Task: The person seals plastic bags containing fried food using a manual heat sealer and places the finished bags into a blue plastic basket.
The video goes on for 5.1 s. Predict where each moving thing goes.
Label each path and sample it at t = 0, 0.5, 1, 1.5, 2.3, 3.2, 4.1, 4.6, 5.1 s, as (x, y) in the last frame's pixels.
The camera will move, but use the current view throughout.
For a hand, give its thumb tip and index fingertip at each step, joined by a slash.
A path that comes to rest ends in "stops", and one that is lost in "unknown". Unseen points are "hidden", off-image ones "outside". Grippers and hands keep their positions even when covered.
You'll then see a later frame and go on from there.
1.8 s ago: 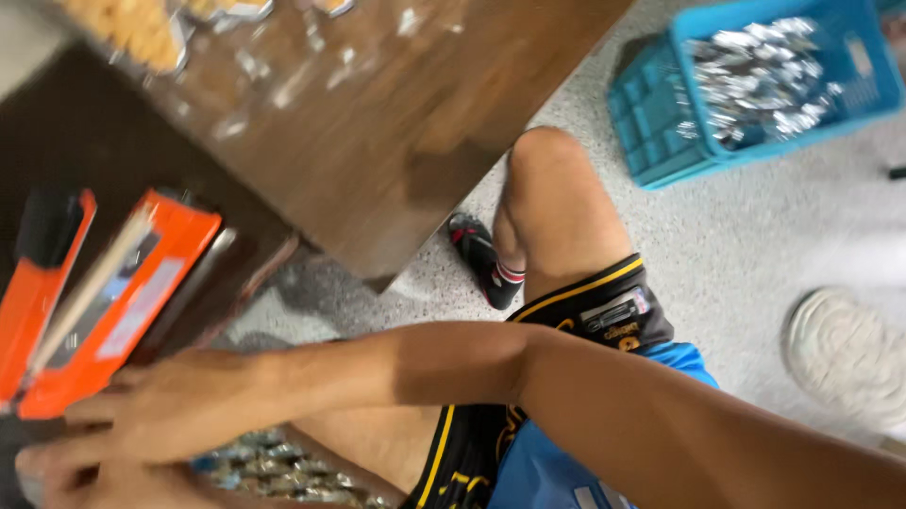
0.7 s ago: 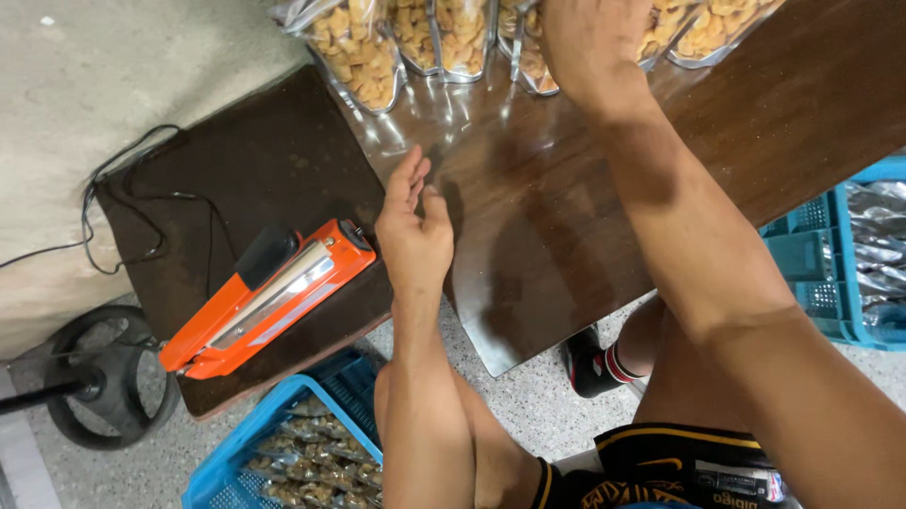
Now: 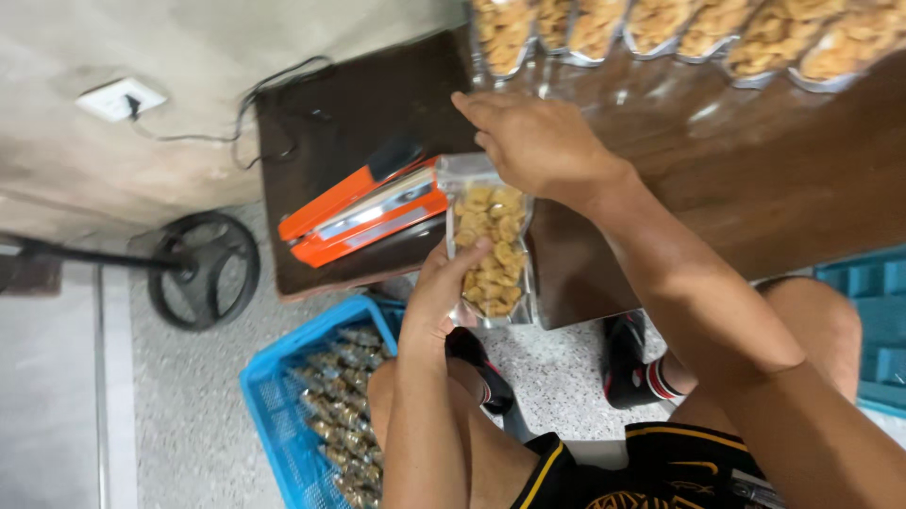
clear foil bag of fried snacks: (490, 243) (423, 247) (404, 243) (400, 247) (403, 246) (433, 253) (270, 503) (339, 491) (374, 485)
left hand: (483, 242)/(489, 222) (402, 235)/(416, 221) (384, 227)/(401, 213) (382, 230)/(393, 214) (386, 230)/(400, 216) (418, 250)/(436, 240) (282, 500)/(215, 466) outside (376, 473)/(364, 494)
right hand: (484, 144)/(459, 102) (471, 164)/(429, 122) (466, 163)/(432, 124) (470, 169)/(433, 128) (466, 172)/(434, 128) (483, 154)/(449, 105) (283, 488)/(269, 492) outside (415, 491)/(422, 486)

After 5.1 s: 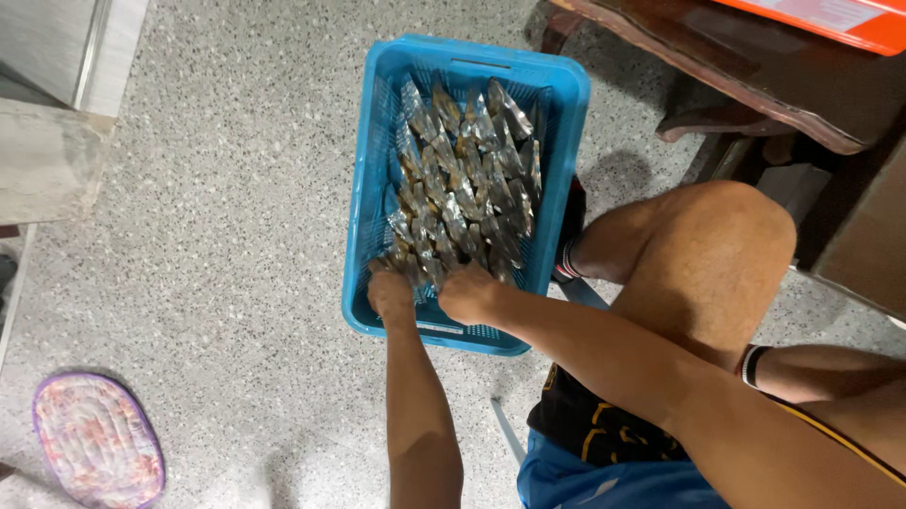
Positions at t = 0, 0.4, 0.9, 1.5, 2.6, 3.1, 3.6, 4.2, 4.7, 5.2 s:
orange heat sealer with black lever handle: (814, 17) (814, 17) (814, 17) (814, 17) outside outside outside outside outside outside
clear foil bag of fried snacks: hidden hidden hidden hidden (861, 119) (841, 82) (846, 78) (850, 75) (847, 76) outside
left hand: (408, 257)/(381, 263) (420, 248)/(400, 224) (505, 140)/(493, 143) outside (902, 102)/(870, 105) (866, 48)/(856, 42) (878, 39)/(859, 35) (875, 34)/(854, 28) (872, 39)/(857, 35) outside
right hand: (457, 304)/(461, 304) (478, 286)/(478, 285) (550, 208)/(539, 188) outside outside outside outside outside outside outside

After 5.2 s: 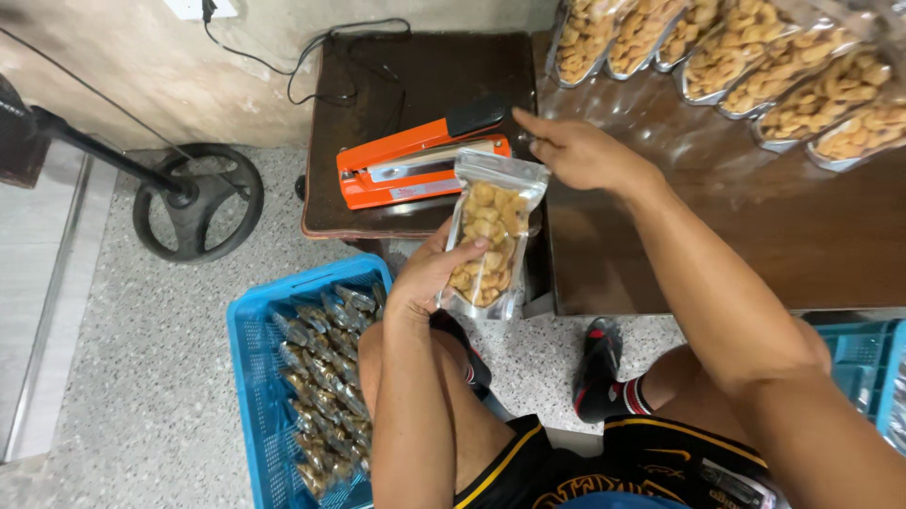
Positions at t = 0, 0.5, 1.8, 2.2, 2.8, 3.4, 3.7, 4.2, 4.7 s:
orange heat sealer with black lever handle: (422, 160) (422, 160) (422, 160) (422, 160) (422, 160) (405, 169) stops
clear foil bag of fried snacks: (490, 236) (480, 237) (302, 340) (295, 330) stops
clear foil bag of fried snacks: hidden hidden hidden hidden (567, 191) (454, 214) (440, 214) stops
left hand: (484, 242)/(484, 210) (408, 249)/(451, 226) (282, 336)/(278, 332) (365, 172)/(365, 163) (553, 218)/(521, 155) (447, 213)/(455, 203) (425, 208)/(443, 202) stops
right hand: (534, 150)/(515, 111) (520, 171)/(510, 171) (327, 260)/(297, 245) (586, 1)/outside (557, 129)/(550, 111) (498, 135)/(472, 97) (504, 144)/(474, 104) (507, 149)/(474, 111) (509, 157)/(474, 113)

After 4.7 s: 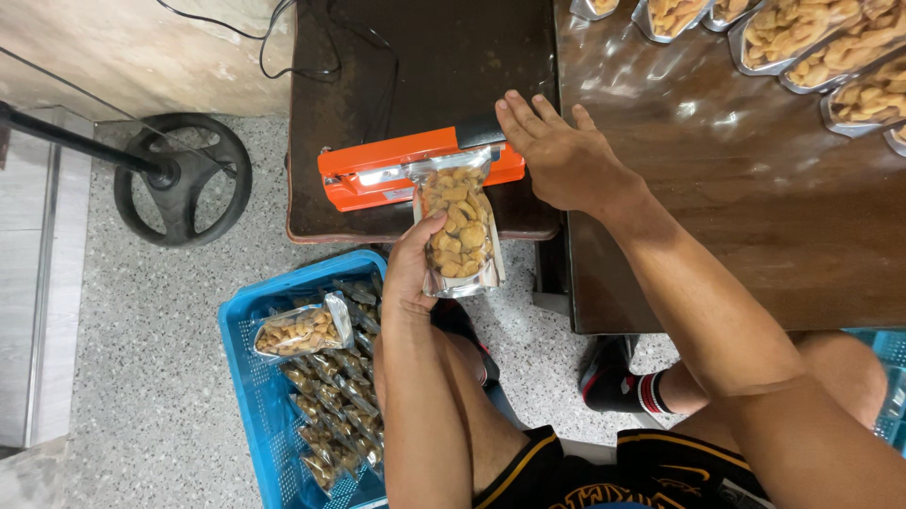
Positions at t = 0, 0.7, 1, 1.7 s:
clear foil bag of fried snacks: (457, 222) (478, 253) (503, 298) (426, 311)
left hand: (441, 215)/(459, 206) (466, 252)/(477, 234) (493, 326)/(493, 284) (350, 365)/(374, 321)
right hand: (544, 154)/(504, 101) (558, 151)/(514, 89) (537, 172)/(520, 168) (453, 244)/(447, 234)

